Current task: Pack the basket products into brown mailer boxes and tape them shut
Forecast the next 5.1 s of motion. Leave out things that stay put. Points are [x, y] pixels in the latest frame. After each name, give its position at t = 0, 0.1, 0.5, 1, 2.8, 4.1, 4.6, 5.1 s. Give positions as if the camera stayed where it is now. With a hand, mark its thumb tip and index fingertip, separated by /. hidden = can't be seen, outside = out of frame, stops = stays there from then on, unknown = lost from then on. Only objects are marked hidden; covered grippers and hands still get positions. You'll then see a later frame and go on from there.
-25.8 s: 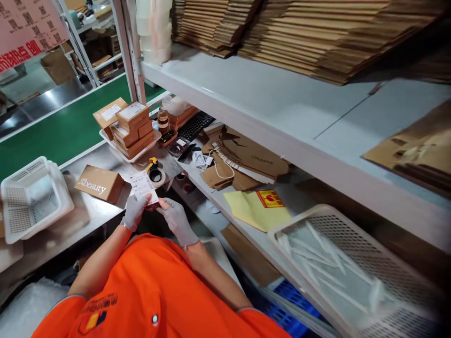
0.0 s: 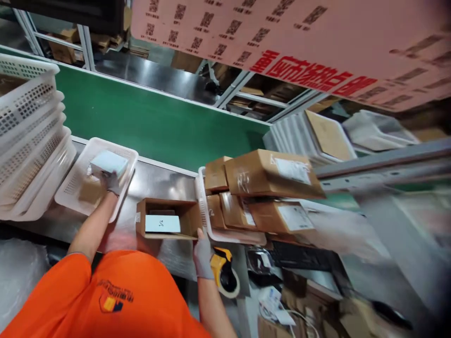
light blue product box: hidden [109, 164] [172, 196] [167, 207] stops
clear bubble wrap pouch: hidden hidden [105, 174] [105, 174] [118, 191] [158, 193] [159, 204] [160, 216]
small product bottle: hidden hidden hidden hidden hidden [96, 162] [123, 165] [141, 233]
right hand: [199, 230]/[195, 223] [198, 229]/[196, 222] [192, 228]/[189, 218] [173, 224]/[175, 230] [127, 196]/[125, 200] [167, 196]/[172, 208] unknown

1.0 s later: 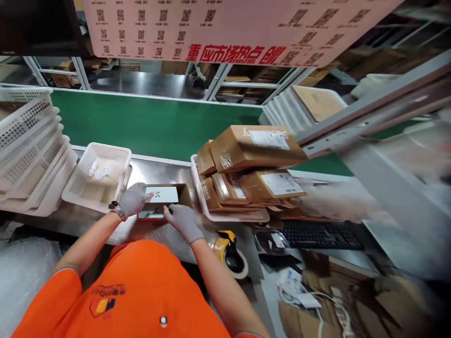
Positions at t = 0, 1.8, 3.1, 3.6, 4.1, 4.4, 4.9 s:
clear bubble wrap pouch: [101, 171] [112, 182] [142, 176] [145, 186] [147, 196] [154, 199] [161, 204]
small product bottle: hidden hidden [97, 165] [116, 161] [132, 212] [148, 216] hidden
left hand: [147, 200]/[151, 197] [95, 174]/[99, 176] [100, 171]/[98, 174] [115, 165]/[117, 167] [140, 206]/[138, 188] [157, 209]/[151, 216] [154, 198]/[151, 207]
right hand: [166, 208]/[170, 214] [118, 182]/[117, 187] [148, 176]/[157, 188] unknown

